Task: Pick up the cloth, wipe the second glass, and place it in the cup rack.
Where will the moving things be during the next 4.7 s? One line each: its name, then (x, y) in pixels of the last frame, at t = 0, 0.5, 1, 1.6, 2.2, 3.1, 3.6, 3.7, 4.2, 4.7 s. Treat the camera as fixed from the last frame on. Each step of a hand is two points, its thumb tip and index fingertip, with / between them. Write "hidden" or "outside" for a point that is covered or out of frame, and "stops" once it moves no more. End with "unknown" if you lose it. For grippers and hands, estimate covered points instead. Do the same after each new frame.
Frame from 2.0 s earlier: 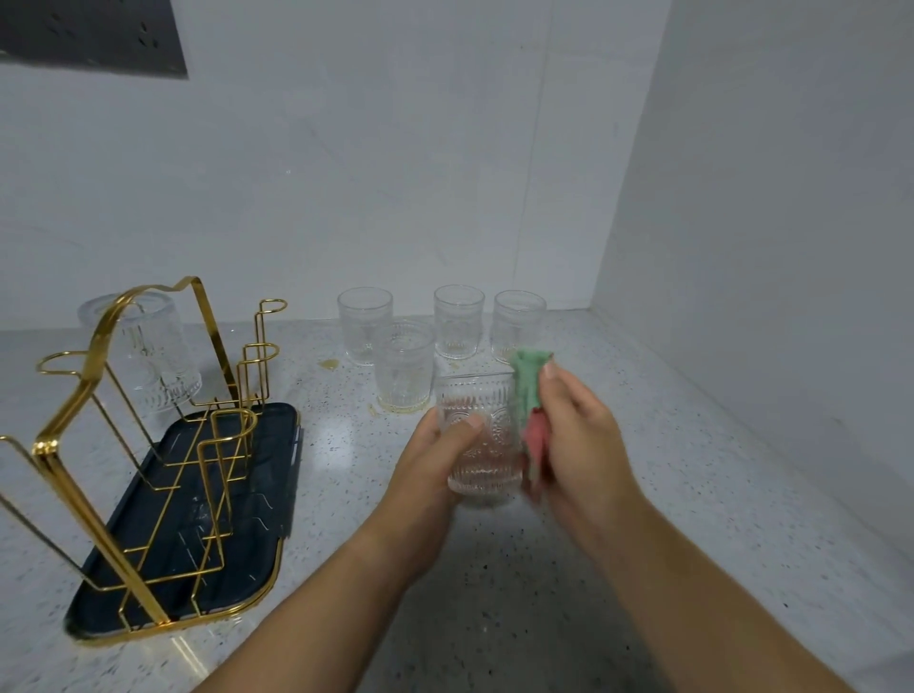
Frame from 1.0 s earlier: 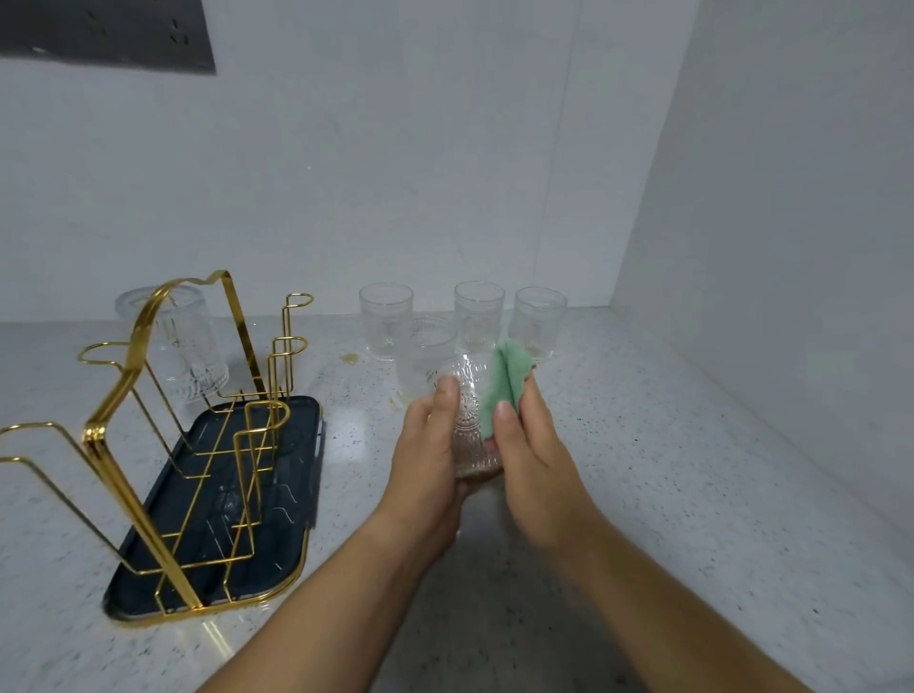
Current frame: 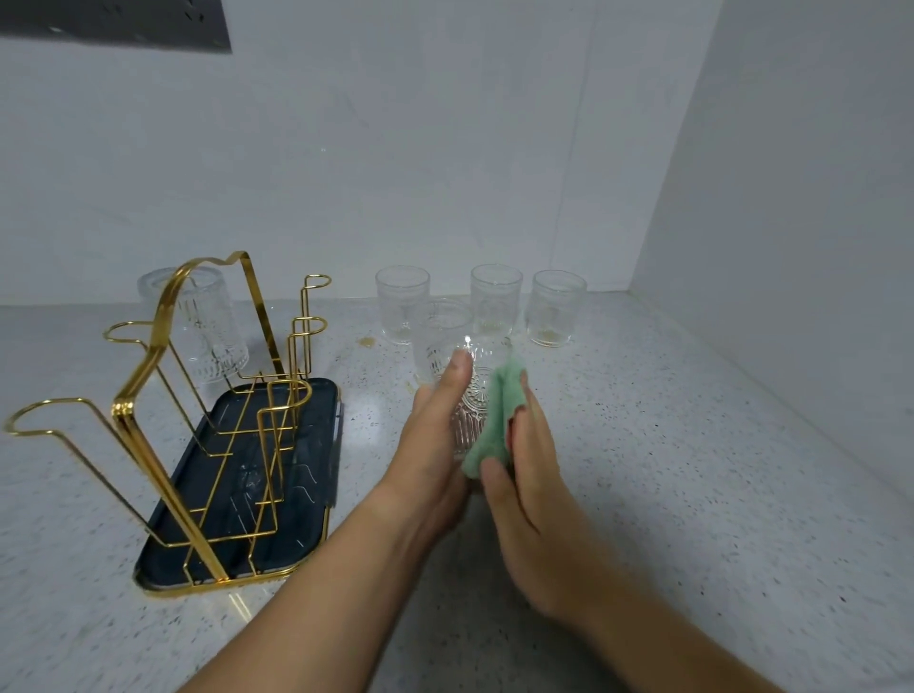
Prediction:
clear ribbed glass: (473, 396) (483, 391) (487, 398) (489, 392) (484, 388) (528, 415) (530, 422) (527, 420) (533, 422) (539, 435)
green and pink cloth: (497, 417) (512, 401) (529, 378) (534, 383) (525, 409) (550, 430) (542, 435) (535, 429) (545, 445) (540, 464)
left hand: (477, 349)/(486, 372) (478, 352)/(507, 372) (488, 352)/(505, 373) (497, 355)/(509, 369) (492, 354)/(496, 375) (525, 400)/(516, 410) (534, 397)/(524, 403) (527, 385)/(525, 404) (535, 397)/(524, 401) (555, 391)/(546, 423)
right hand: (489, 444)/(513, 372) (489, 426)/(516, 357) (515, 396)/(531, 351) (520, 394)/(522, 353) (509, 424)/(525, 369) (551, 452)/(575, 466) (553, 499)/(504, 457) (543, 491)/(507, 434) (561, 519)/(517, 478) (537, 534)/(512, 497)

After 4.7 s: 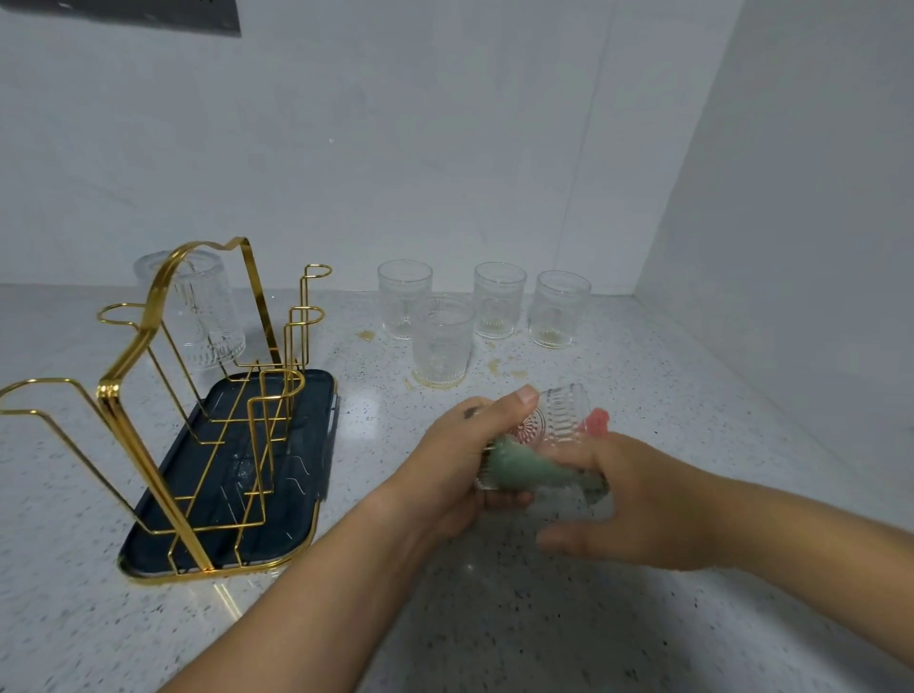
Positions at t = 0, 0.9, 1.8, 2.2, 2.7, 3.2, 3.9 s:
clear ribbed glass: (536, 436) (527, 409) (537, 441) (531, 422) (532, 426) (546, 438) (549, 437)
green and pink cloth: (536, 466) (523, 431) (553, 458) (515, 439) (529, 444) (542, 456) (558, 447)
left hand: (554, 392)/(543, 424) (507, 378)/(515, 392) (520, 387)/(538, 453) (506, 367)/(516, 425) (530, 387)/(531, 398) (543, 387)/(551, 411) (547, 403)/(541, 413)
right hand: (529, 537)/(505, 498) (527, 376)/(513, 449) (525, 488)/(540, 503) (519, 420)/(556, 493) (529, 401)/(529, 470) (552, 403)/(550, 491) (546, 476)/(527, 465)

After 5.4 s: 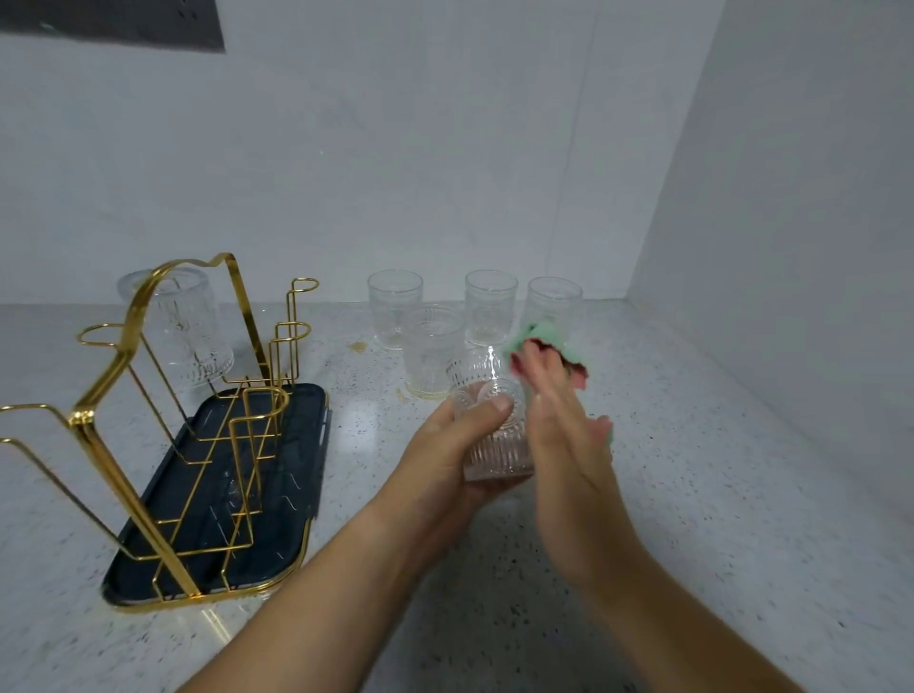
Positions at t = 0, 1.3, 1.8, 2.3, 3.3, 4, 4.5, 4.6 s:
clear ribbed glass: (493, 419) (496, 437) (504, 447) (523, 437) (523, 422) (527, 431) (487, 397) (474, 392)
green and pink cloth: (550, 357) (525, 397) (522, 417) (561, 401) (573, 409) (572, 415) (554, 385) (551, 405)
left hand: (521, 404)/(521, 394) (478, 362)/(543, 398) (515, 388)/(514, 422) (518, 403)/(570, 430) (554, 417)/(502, 378) (521, 407)/(537, 423) (508, 401)/(498, 388) (492, 398)/(488, 395)
right hand: (518, 393)/(499, 339) (535, 359)/(506, 357) (517, 379)/(512, 422) (557, 362)/(540, 390) (559, 351)/(543, 397) (562, 369)/(547, 401) (591, 359)/(554, 363) (591, 377)/(547, 378)

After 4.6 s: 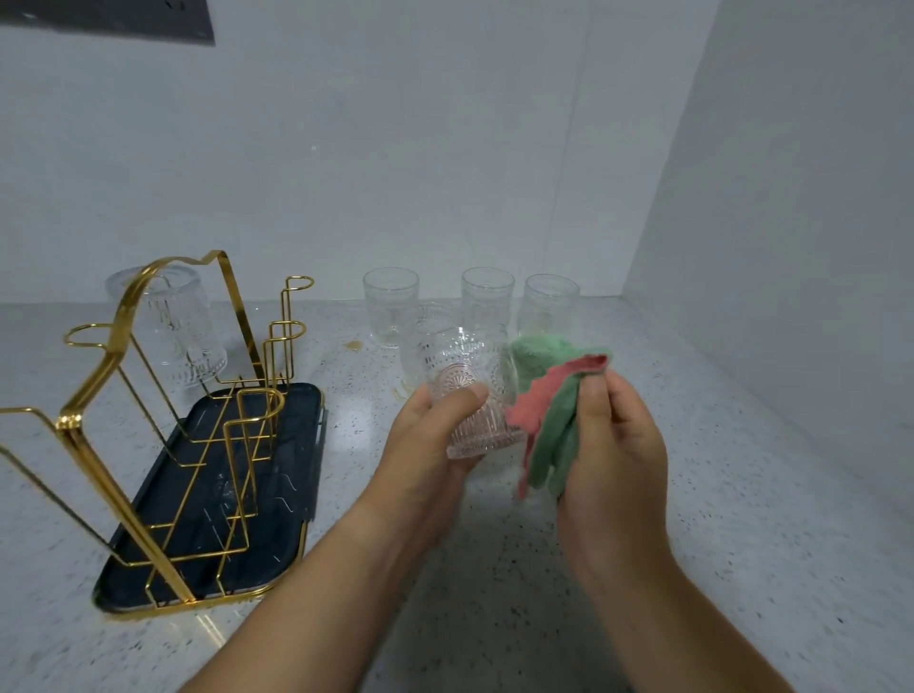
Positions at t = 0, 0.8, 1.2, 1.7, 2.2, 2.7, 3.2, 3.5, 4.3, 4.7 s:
clear ribbed glass: (473, 391) (435, 378) (453, 391) (454, 389) (436, 378) (472, 399) (507, 409) (496, 469) (435, 488) (434, 409)
green and pink cloth: (551, 404) (527, 408) (515, 410) (526, 394) (493, 446) (519, 436) (549, 513) (601, 504) (583, 509) (583, 509)
left hand: (491, 398)/(487, 395) (482, 367)/(440, 349) (498, 377)/(451, 355) (487, 379)/(467, 363) (478, 369)/(442, 357) (499, 391)/(482, 385) (556, 410)/(507, 381) (544, 474)/(506, 414) (488, 488)/(453, 424) (477, 419)/(431, 362)

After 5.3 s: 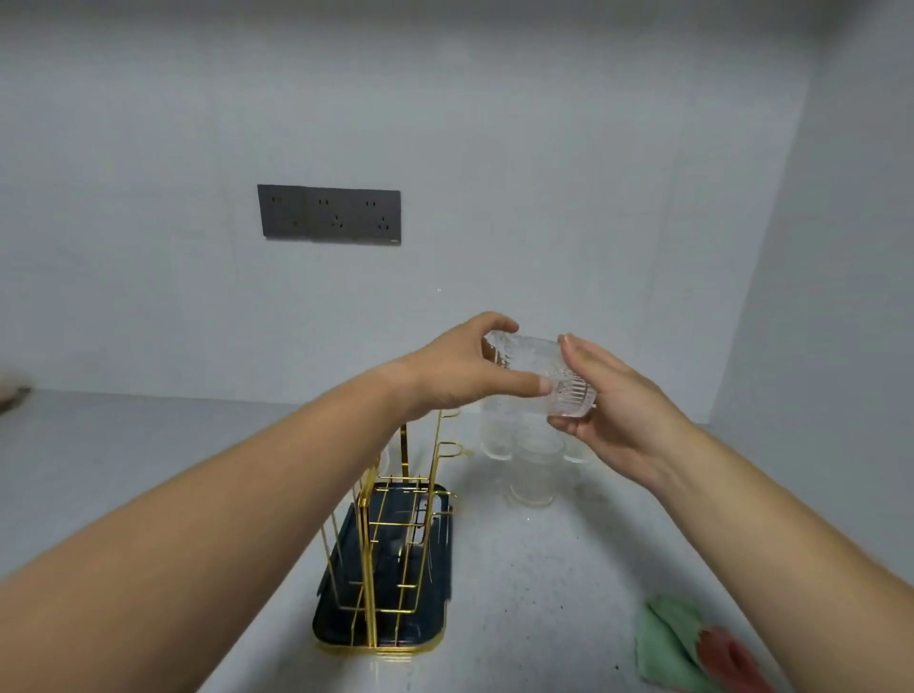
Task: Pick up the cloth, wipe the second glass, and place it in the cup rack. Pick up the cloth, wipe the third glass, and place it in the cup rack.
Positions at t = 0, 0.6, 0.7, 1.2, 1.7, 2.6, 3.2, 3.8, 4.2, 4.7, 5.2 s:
clear ribbed glass: (538, 376) (474, 378) (471, 384) (447, 417) (441, 439) (444, 439) stops
clear ribbed glass: (536, 467) (536, 467) (536, 467) (536, 467) (536, 467) (536, 467) (536, 467) (536, 467) (542, 460) (575, 474) (585, 526)
left hand: (550, 386)/(523, 330) (484, 383)/(480, 353) (480, 389)/(468, 361) (451, 406)/(441, 388) (429, 399)/(434, 396) (454, 375)/(447, 391) (481, 359)/(468, 365) (565, 431)/(516, 422) (540, 451)/(537, 454) (575, 464)/(565, 456) (606, 530)/(587, 505)
right hand: (557, 340)/(544, 340) (473, 330)/(497, 327) (461, 339)/(488, 324) (432, 385)/(457, 362) (432, 416)/(449, 383) (432, 435)/(455, 384) (513, 413)/(535, 377) (588, 470)/(594, 445) (549, 486)/(549, 451) (583, 472)/(575, 454) (637, 565)/(641, 558)

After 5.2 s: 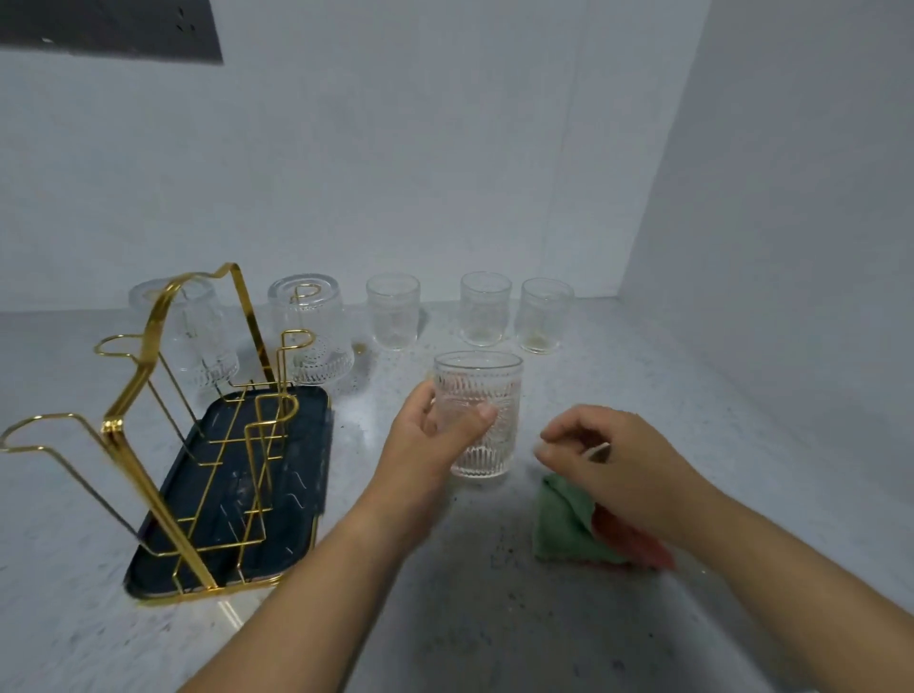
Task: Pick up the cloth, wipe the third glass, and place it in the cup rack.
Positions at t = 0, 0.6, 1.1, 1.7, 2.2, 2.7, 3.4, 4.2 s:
green and pink cloth: (588, 526) (575, 494) (501, 386) (468, 401) (473, 417) (452, 435) (476, 392) (457, 449)
clear ribbed glass: (477, 414) (479, 439) (465, 434) (450, 424) (449, 422) (433, 404) (460, 430) (444, 410)
left hand: (500, 417)/(483, 390) (490, 437)/(487, 410) (490, 409)/(485, 390) (451, 384)/(473, 401) (447, 377)/(458, 395) (448, 385)/(441, 389) (437, 385)/(498, 386) (433, 365)/(463, 386)
right hand: (535, 449)/(539, 440) (549, 485)/(550, 499) (510, 385)/(490, 354) (489, 392)/(491, 337) (468, 423)/(495, 358) (440, 472)/(469, 391) (481, 402)/(506, 333) (444, 489)/(480, 404)

